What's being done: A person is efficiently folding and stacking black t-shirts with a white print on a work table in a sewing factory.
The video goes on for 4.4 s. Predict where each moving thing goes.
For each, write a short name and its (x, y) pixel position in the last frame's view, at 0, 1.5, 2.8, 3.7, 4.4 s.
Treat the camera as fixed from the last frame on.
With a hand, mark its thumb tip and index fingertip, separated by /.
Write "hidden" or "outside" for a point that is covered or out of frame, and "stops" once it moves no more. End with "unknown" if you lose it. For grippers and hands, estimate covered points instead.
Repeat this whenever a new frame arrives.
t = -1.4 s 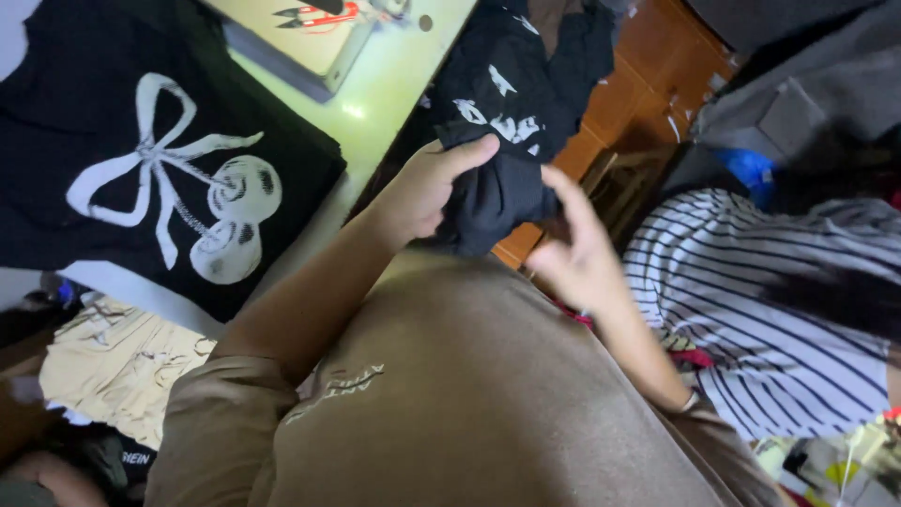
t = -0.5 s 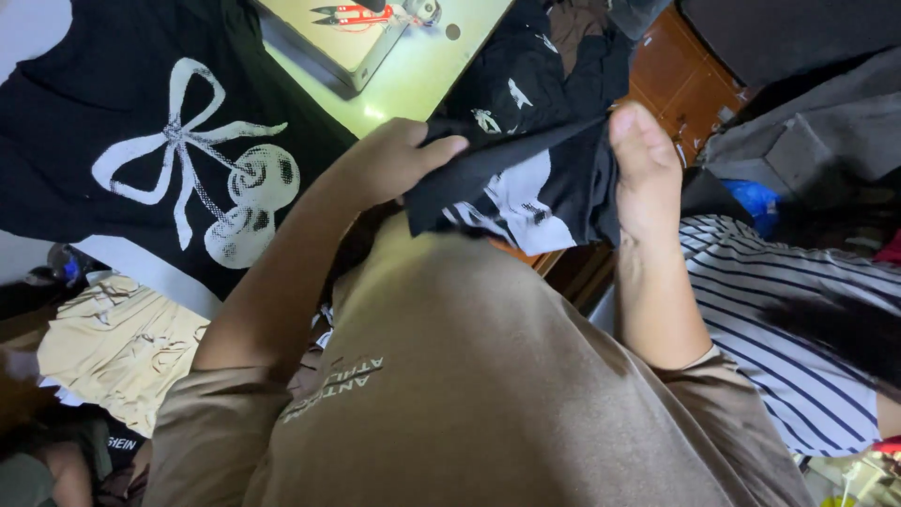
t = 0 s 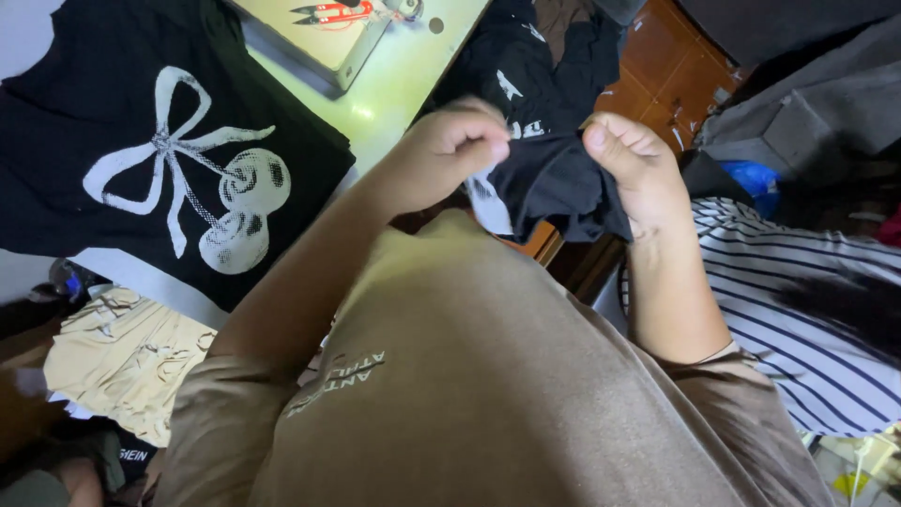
black t-shirt with white cherry print: (549, 183) (522, 180) (441, 241) (11, 200) (174, 171)
left hand: (503, 147)/(509, 154) (477, 158)/(479, 133) (365, 313)/(358, 315) outside (207, 296)/(203, 283)
right hand: (587, 133)/(590, 159) (545, 138)/(548, 163) (567, 274)/(570, 286) (292, 13)/outside (321, 160)/(298, 151)

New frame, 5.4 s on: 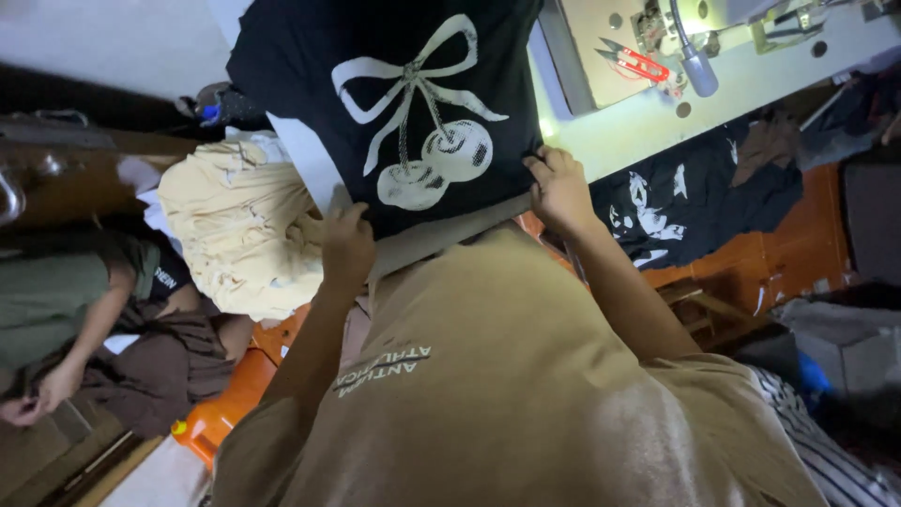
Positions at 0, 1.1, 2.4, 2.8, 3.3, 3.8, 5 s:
black t-shirt with white cherry print: (415, 106) (397, 75) stops
black t-shirt with white cherry print: hidden hidden (872, 292) (760, 299) (699, 297) (767, 327) (685, 310)
left hand: (361, 220)/(365, 206) (237, 129)/(241, 132) (743, 355)/(753, 294) (805, 338)/(777, 352) (807, 336)/(801, 308) (791, 394)/(799, 352) (640, 270)/(661, 251)
right hand: (536, 185)/(526, 162) (555, 145)/(560, 119) outside outside (792, 338)/(792, 340) outside/(897, 371) (831, 389)/(834, 390)

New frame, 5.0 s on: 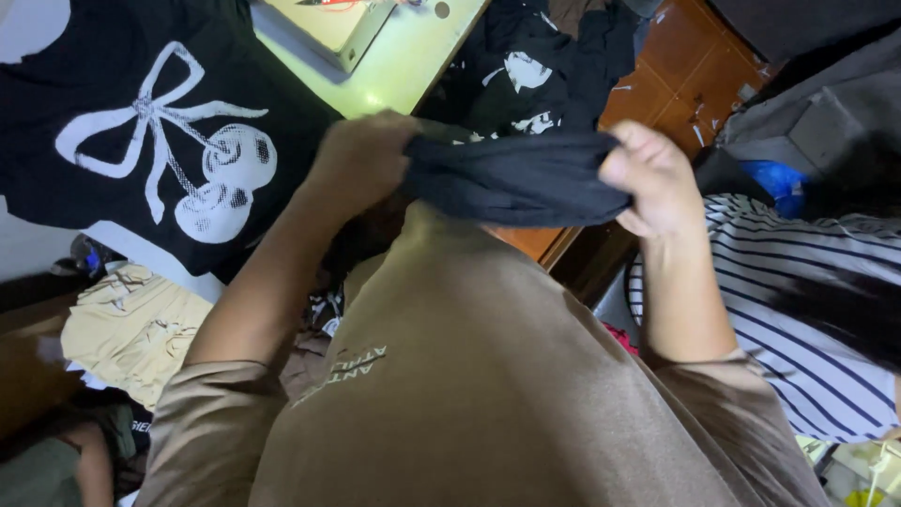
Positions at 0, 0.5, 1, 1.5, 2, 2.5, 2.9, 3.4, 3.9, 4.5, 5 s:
black t-shirt with white cherry print: (514, 179) (500, 147) (416, 252) (44, 166) (183, 159) (183, 149) stops
black t-shirt with white cherry print: hidden hidden hidden hidden (511, 69) (511, 69) (522, 62) (536, 54) (638, 107) (429, 172) (389, 179)
left hand: (406, 165)/(415, 136) (360, 169)/(366, 120) (294, 312)/(312, 287) outside (211, 292)/(204, 261) (240, 302)/(213, 273) (283, 312)/(273, 308) (344, 314)/(344, 310) (525, 176)/(526, 121) (454, 136)/(445, 134) (420, 187)/(421, 180)
right hand: (597, 162)/(604, 162) (669, 177)/(665, 146) (514, 200)/(495, 184) (275, 12)/outside (299, 167)/(291, 154) (401, 135)/(397, 121) (498, 91)/(513, 71) (563, 34)/(561, 28) (750, 4)/(763, 15) (457, 197)/(452, 167) (428, 203)/(438, 171)

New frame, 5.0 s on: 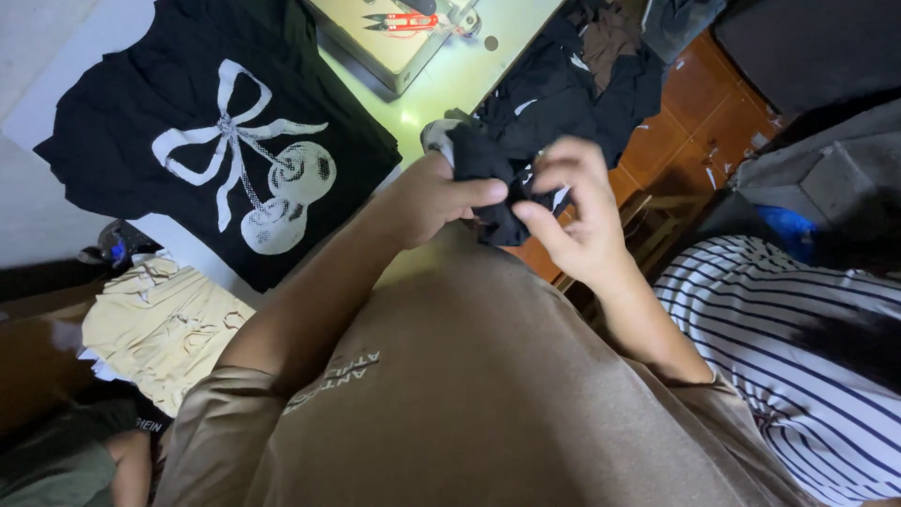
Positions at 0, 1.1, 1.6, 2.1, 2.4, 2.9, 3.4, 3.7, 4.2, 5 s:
black t-shirt with white cherry print: (493, 183) (501, 183) (452, 215) (455, 227) (459, 238) (398, 320) (163, 237) (94, 141) (145, 119) (128, 95)
left hand: (510, 195)/(505, 189) (472, 128)/(475, 157) (384, 210)/(394, 205) (388, 295)/(396, 282) (343, 250)/(352, 246) (385, 356)/(387, 318) outside (132, 342)/(119, 304) (197, 241)/(181, 235) (181, 125)/(169, 99)
right hand: (515, 210)/(527, 181) (516, 169)/(523, 163) (521, 171)/(496, 155) (547, 166)/(541, 154) (597, 208)/(566, 196) (583, 283)/(577, 283) (379, 75)/(336, 53) (364, 117)/(308, 94) (295, 107)/(294, 94) (194, 76)/(188, 68)

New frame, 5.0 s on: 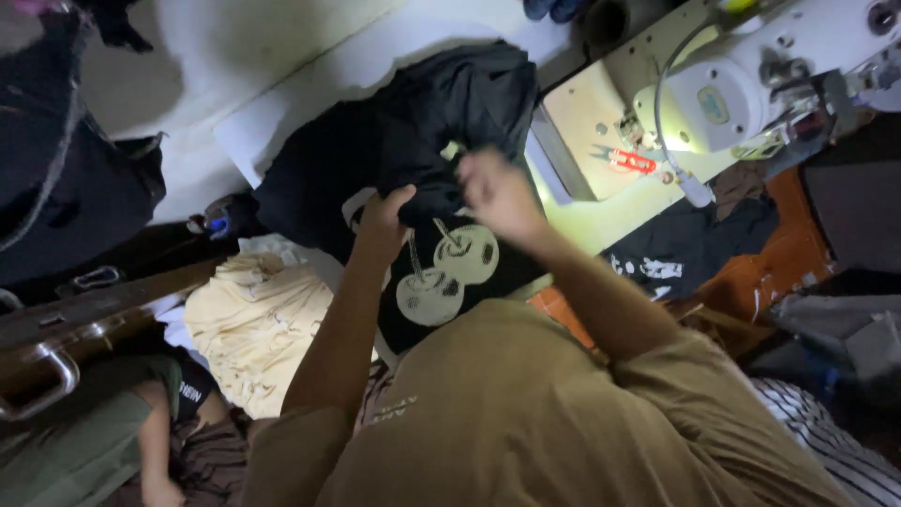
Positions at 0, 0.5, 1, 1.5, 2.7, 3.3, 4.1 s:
black t-shirt with white cherry print: (415, 197) (409, 202) (419, 199) (418, 200) (419, 202) (418, 200) (429, 185)
left hand: (421, 211)/(414, 182) (430, 156)/(427, 160) (424, 166)/(428, 154) (437, 186)/(428, 137) (416, 166)/(414, 143) (382, 198)/(359, 166) (453, 246)/(437, 214)
right hand: (463, 185)/(460, 176) (440, 160)/(447, 157) (472, 138)/(466, 136) (445, 154)/(444, 151) (481, 154)/(487, 134) (523, 101)/(519, 84) (487, 209)/(489, 171)

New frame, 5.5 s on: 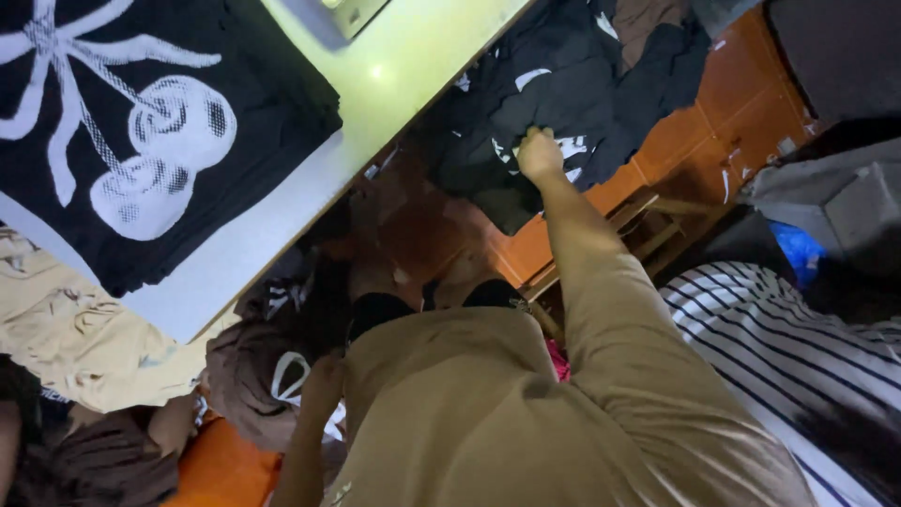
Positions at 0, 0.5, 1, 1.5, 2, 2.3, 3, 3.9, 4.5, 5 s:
black t-shirt with white cherry print: (542, 148) (610, 247) (555, 407) (588, 394) (694, 394) (770, 395) (696, 422) (518, 351) (379, 379) outside
left hand: (341, 359)/(340, 369) (501, 305)/(488, 232) (569, 331)/(573, 321) (606, 415)/(631, 306) (641, 434)/(621, 402) (689, 413)/(598, 398) (735, 393)/(754, 313) (464, 314)/(477, 266) (316, 434)/(317, 432) outside
right hand: (526, 142)/(530, 139) (748, 290)/(743, 298) (583, 464)/(612, 374) (663, 327)/(650, 280) (802, 348)/(788, 342) (892, 353)/(865, 348) (822, 395)/(807, 386) (619, 379)/(610, 364) (584, 391)/(569, 382) (209, 152)/(143, 98)

